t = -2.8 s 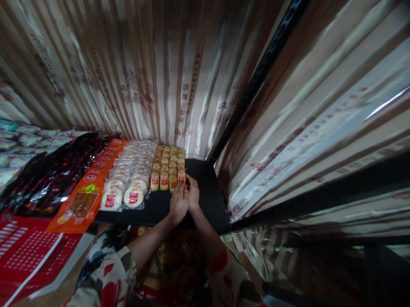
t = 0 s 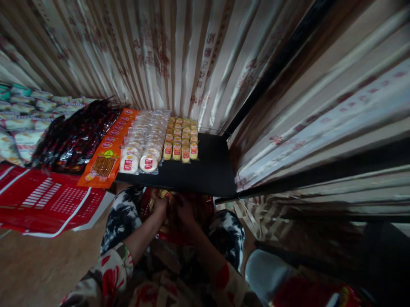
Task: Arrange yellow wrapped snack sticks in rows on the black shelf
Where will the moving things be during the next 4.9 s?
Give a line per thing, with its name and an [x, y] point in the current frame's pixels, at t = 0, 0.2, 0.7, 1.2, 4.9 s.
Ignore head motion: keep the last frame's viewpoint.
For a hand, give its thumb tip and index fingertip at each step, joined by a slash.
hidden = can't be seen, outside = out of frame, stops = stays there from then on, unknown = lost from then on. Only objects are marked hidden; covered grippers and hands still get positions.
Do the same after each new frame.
yellow wrapped snack stick: [165, 194] [172, 201] [193, 203] [206, 171] [201, 129]
left hand: [168, 197]/[160, 188] [172, 201]/[167, 195] [189, 207]/[186, 200] [205, 177]/[202, 172] [188, 203]/[192, 201]
right hand: [176, 203]/[174, 197] [183, 207]/[180, 202] [200, 194]/[197, 190] [207, 175]/[210, 168] [196, 205]/[192, 198]

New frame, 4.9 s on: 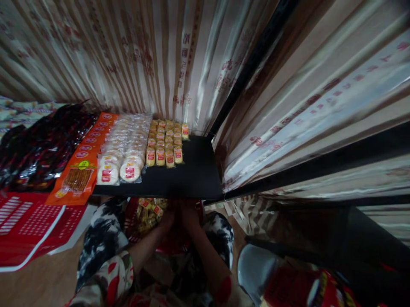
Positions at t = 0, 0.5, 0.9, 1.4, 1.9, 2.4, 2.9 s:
yellow wrapped snack stick: hidden hidden [176, 212] [179, 208] [187, 189] [193, 175] [202, 139]
left hand: [176, 208]/[180, 206] [175, 209]/[179, 206] [178, 221]/[179, 213] [177, 211]/[176, 201] [183, 190]/[179, 180] [190, 175]/[195, 164] [202, 146]/[201, 142]
right hand: [184, 210]/[180, 203] [184, 211]/[180, 208] [179, 212]/[176, 205] [184, 204]/[184, 201] [195, 194]/[196, 187] [195, 179]/[195, 171] [203, 142]/[207, 138]

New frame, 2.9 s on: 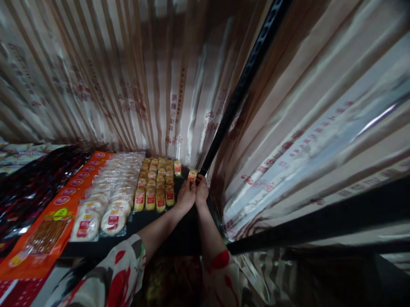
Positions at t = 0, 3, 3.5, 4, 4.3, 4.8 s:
yellow wrapped snack stick: [192, 177] [184, 169] stops
yellow wrapped snack stick: hidden hidden hidden [151, 281] [161, 287] [179, 245]
left hand: [193, 186]/[192, 180] [156, 277]/[161, 270] unknown

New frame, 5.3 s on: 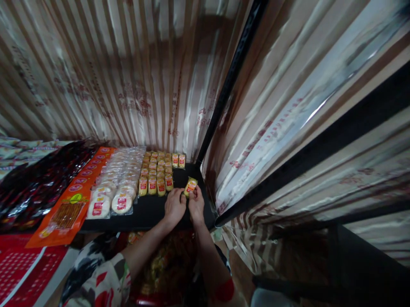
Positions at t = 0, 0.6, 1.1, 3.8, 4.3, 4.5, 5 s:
yellow wrapped snack stick: [190, 187] [192, 165] [191, 160] stops
left hand: [183, 196]/[184, 189] [195, 172]/[197, 168] [192, 166]/[194, 164] [188, 301]/outside unknown
right hand: [191, 191]/[193, 184] [194, 170]/[196, 167] [193, 165]/[194, 164] [178, 239]/[175, 236] [184, 236]/[184, 230] [182, 234]/[182, 232] [180, 238]/[180, 232]

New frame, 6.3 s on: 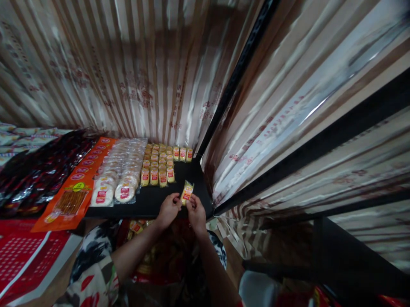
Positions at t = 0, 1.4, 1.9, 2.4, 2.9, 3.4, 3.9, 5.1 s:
yellow wrapped snack stick: [186, 193] hidden [176, 158] stops

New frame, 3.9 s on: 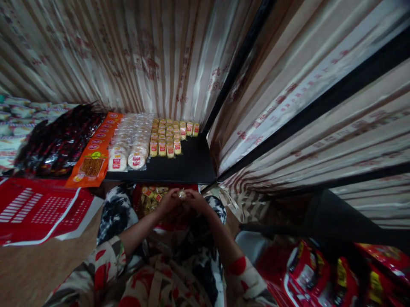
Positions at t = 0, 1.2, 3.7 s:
yellow wrapped snack stick: [182, 195] [186, 197] [192, 129]
left hand: [181, 198]/[181, 192] [181, 185]/[182, 187] [202, 131]/[202, 130]

